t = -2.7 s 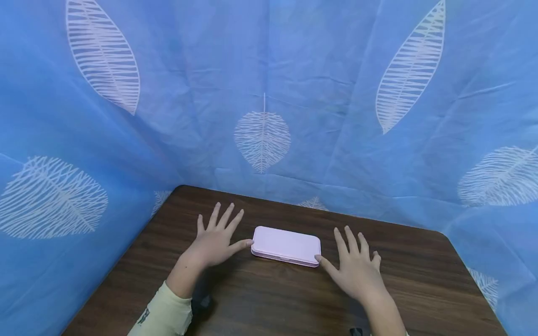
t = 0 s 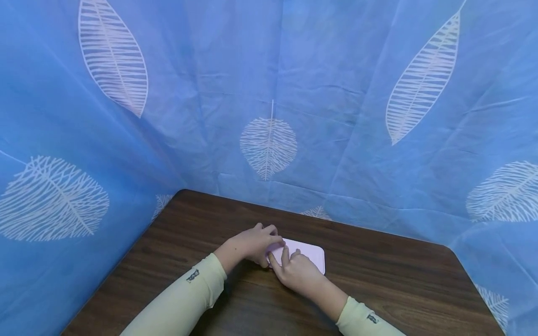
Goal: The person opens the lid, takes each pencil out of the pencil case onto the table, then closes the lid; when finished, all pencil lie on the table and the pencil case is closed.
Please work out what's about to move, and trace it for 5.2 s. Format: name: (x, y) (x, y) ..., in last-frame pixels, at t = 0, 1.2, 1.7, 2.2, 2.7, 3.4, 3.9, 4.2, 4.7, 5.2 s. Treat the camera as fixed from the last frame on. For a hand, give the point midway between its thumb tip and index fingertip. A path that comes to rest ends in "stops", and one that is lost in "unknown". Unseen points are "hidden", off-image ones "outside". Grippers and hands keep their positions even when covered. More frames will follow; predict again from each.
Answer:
pink pencil case: (295, 256) (295, 256) (292, 254) (289, 253) (290, 245) stops
left hand: (283, 256) (284, 256) (283, 253) (278, 240) (276, 239) (278, 245) (274, 244) (273, 246) unknown
right hand: (281, 260) (283, 258) (286, 253) (292, 235) (297, 221) (292, 219) (290, 225) (289, 227) stops

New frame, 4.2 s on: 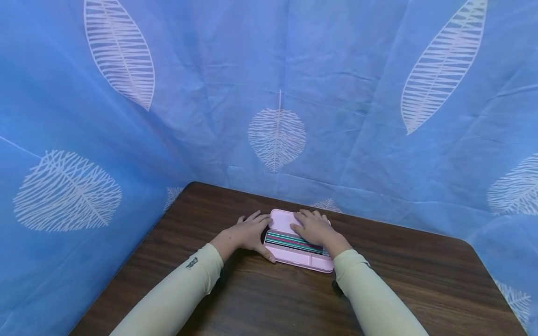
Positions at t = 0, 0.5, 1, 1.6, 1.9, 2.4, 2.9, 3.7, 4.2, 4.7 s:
teal pencil: hidden hidden hidden hidden hidden hidden (293, 244) (299, 242) (314, 233) (341, 241)
right hand: (298, 219) (299, 221) (297, 223) (296, 233) (297, 241) (297, 245) (296, 246) (296, 241) (315, 230) (341, 231)

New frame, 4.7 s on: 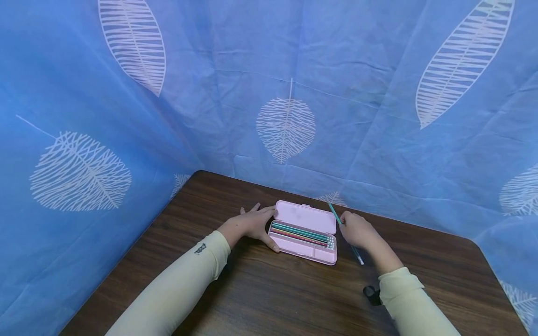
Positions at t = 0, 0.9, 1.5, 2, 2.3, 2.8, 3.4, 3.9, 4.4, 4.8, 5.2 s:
teal pencil: (346, 234) (358, 255) (364, 254) stops
black pencil: hidden hidden hidden hidden hidden hidden hidden hidden (300, 237) (312, 233) (328, 237)
right hand: (347, 225) (372, 247) (358, 237) (318, 234) (305, 235) (302, 238) (302, 238) (302, 239) (305, 236) (313, 233) (328, 234)

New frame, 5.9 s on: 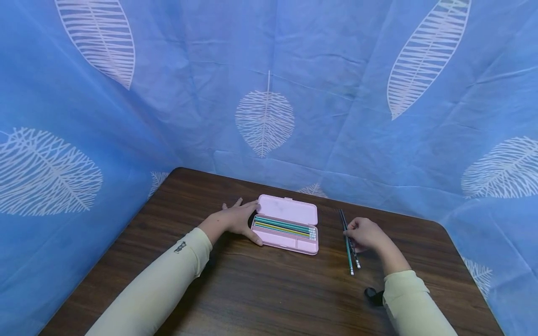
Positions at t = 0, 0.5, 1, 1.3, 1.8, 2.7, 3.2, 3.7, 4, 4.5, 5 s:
red pencil: hidden hidden hidden hidden hidden hidden hidden hidden hidden (286, 232) (299, 230)
right hand: (353, 233) (358, 240) (356, 242) (356, 240) (337, 232) (289, 231) (287, 234) (288, 234) (289, 234) (293, 232) (300, 226)

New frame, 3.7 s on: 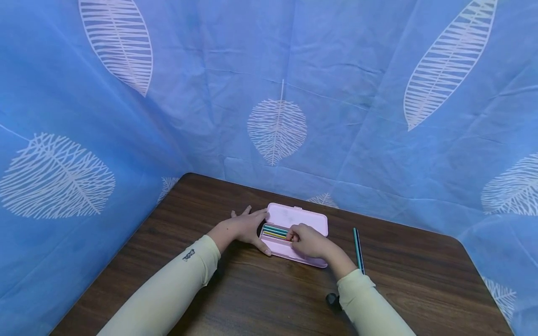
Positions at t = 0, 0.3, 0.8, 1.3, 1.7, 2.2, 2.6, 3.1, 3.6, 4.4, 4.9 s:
red pencil: hidden hidden (296, 242) (309, 241) (328, 242) (354, 251) (364, 256) stops
right hand: (297, 244) (299, 244) (302, 242) (311, 236) (329, 236) (358, 243) (370, 249) (371, 250) (359, 246) (302, 233) (296, 236)

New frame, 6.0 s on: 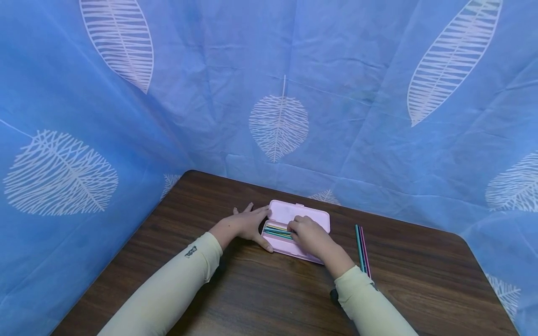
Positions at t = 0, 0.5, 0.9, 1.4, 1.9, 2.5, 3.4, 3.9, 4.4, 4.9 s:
teal pencil: hidden (296, 234) (299, 235) (309, 235) (321, 237) (333, 238) (359, 249) (370, 256) stops
right hand: (296, 234) (294, 232) (296, 230) (307, 229) (320, 229) (335, 229) (362, 240) (375, 247) stops

